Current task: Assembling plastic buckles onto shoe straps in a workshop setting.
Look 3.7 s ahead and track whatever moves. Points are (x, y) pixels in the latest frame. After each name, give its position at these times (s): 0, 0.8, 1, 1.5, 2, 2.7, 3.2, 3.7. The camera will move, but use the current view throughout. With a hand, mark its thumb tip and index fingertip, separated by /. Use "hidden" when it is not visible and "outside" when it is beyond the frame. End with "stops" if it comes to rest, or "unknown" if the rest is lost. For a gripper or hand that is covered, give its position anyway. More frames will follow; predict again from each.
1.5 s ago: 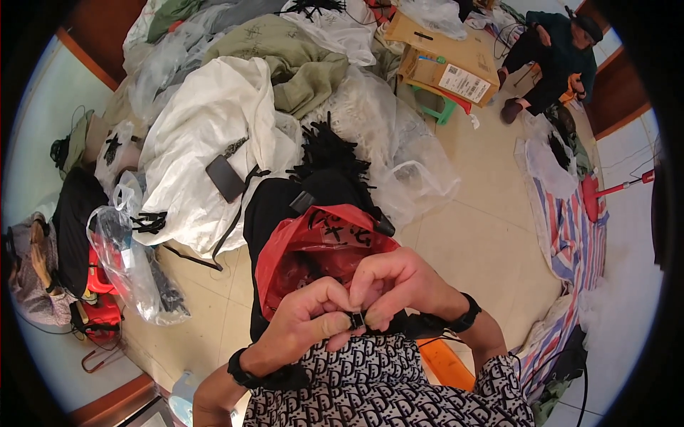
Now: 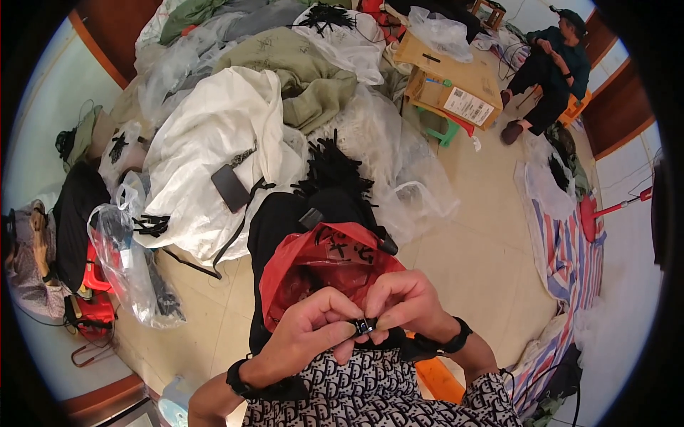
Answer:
short black strap: (362, 326) (359, 331) (363, 336) (355, 334) (346, 301) (352, 326) hidden hidden
small buckle: (363, 326) (364, 330) (370, 336) (365, 332) (351, 305) (348, 327) hidden hidden
left hand: (349, 326)/(352, 316) (353, 328)/(356, 325) (352, 332)/(356, 329) (353, 331)/(354, 324) (341, 309)/(343, 295) (338, 328)/(346, 318) (307, 290)/(310, 279) (308, 287)/(317, 278)
right hand: (378, 319)/(371, 313) (369, 335)/(348, 322) (374, 332)/(351, 322) (369, 336)/(357, 318) (371, 313)/(357, 294) (364, 319)/(365, 313) (385, 225)/(385, 205) (361, 290)/(357, 280)

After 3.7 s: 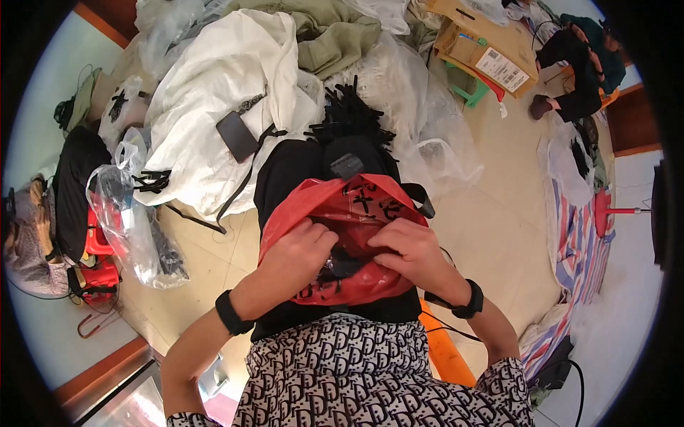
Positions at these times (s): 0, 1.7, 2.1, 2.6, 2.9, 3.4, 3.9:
short black strap: hidden (356, 277) (355, 282) (352, 283) (362, 280) (372, 284) (375, 280)
small buckle: hidden hidden hidden hidden (337, 275) (351, 280) (359, 280)
left hand: (321, 252)/(332, 242) (324, 274)/(330, 265) (331, 279)/(333, 273) (325, 270)/(328, 264) (333, 273)/(344, 261) (343, 282)/(353, 266) (351, 271)/(361, 266)
right hand: (381, 259)/(377, 248) (375, 287)/(380, 282) (374, 289)/(382, 287) (377, 289)/(376, 280) (372, 292)/(365, 277) (371, 298)/(366, 281) (369, 298)/(356, 267)

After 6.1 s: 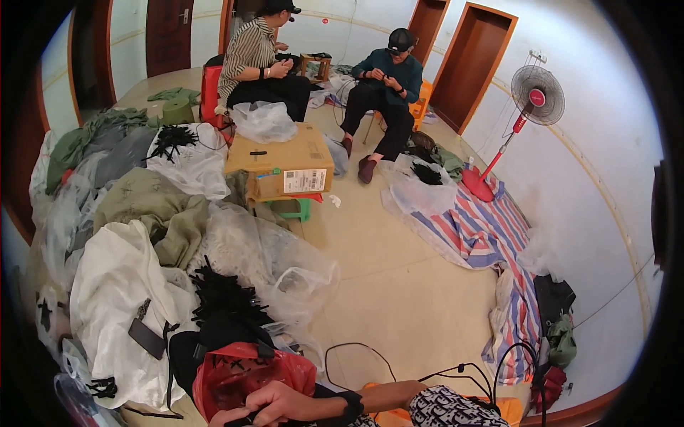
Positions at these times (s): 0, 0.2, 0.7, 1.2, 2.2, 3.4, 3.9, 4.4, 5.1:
short black strap: (242, 422) (230, 423) hidden hidden hidden (264, 421) (256, 406) (249, 401) (255, 409)
small buckle: hidden hidden hidden hidden hidden (258, 426) (250, 414) (242, 405) (251, 417)
left hand: (244, 423)/(241, 409) outside/(222, 416) outside/(236, 418) outside/(235, 418) (255, 419)/(248, 408) (277, 424)/(255, 410) (264, 411)/(247, 394) (260, 406)/(241, 390) (264, 415)/(248, 403)
right hand: (254, 421)/(257, 422) (253, 420)/(240, 412) (245, 426)/outside outside/(239, 426) (257, 418)/(265, 403) outside/(277, 418) (271, 401)/(273, 406) (256, 410)/(260, 396) (264, 408)/(266, 407)

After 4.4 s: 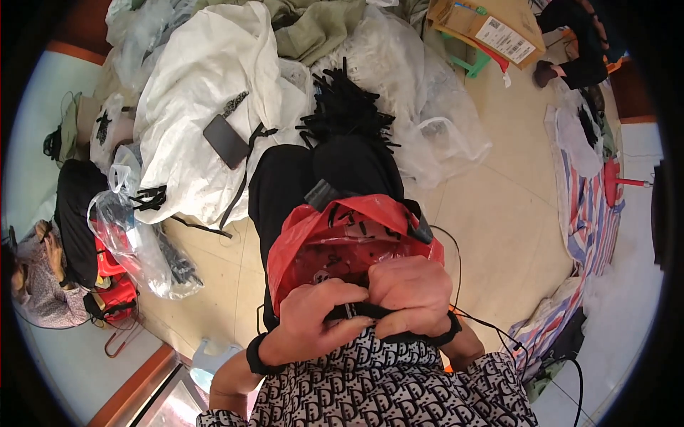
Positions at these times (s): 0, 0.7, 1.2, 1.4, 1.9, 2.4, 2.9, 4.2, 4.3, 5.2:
short black strap: (364, 311) (366, 325) (367, 338) (364, 334) (367, 308) (383, 308) (385, 304) (375, 299) (375, 302) (381, 298)
small buckle: (349, 311) (352, 331) (355, 345) (351, 341) (347, 313) (355, 309) (363, 305) (353, 299) (353, 302) (363, 294)
left hand: (371, 316)/(363, 291) (368, 330)/(364, 315) (376, 341)/(369, 335) (368, 338)/(364, 328) (348, 310)/(357, 291) (342, 314)/(361, 292) (362, 314)/(365, 297) (352, 302)/(352, 291) (352, 305)/(351, 293) (356, 294)/(356, 285)
right hand: (372, 333)/(385, 309) (384, 333)/(386, 330) (381, 344)/(384, 342) (390, 335)/(391, 339) (374, 318)/(375, 308) (382, 319)/(382, 308) (400, 309)/(393, 310) (384, 309)/(386, 303) (384, 313)/(385, 307) (387, 309)/(389, 301)

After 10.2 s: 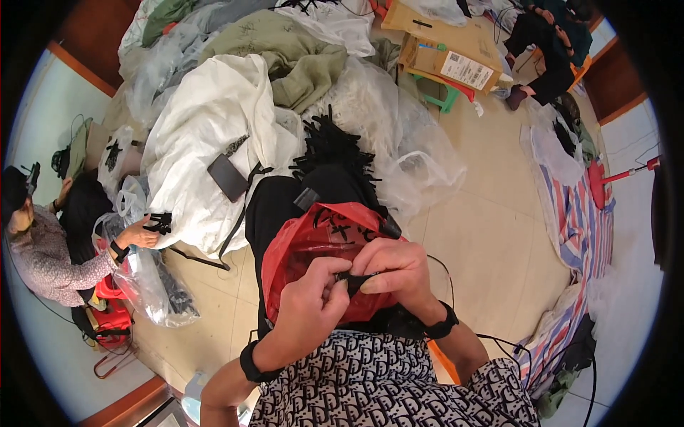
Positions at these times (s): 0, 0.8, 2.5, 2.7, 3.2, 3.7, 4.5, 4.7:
short black strap: (358, 281) (358, 279) (355, 269) (358, 267) (358, 261) stops
right hand: (364, 289)/(366, 283) (365, 289)/(368, 281) (361, 276)/(355, 263) (366, 270)/(358, 261) (370, 261)/(363, 253) (365, 260)/(361, 251) unknown

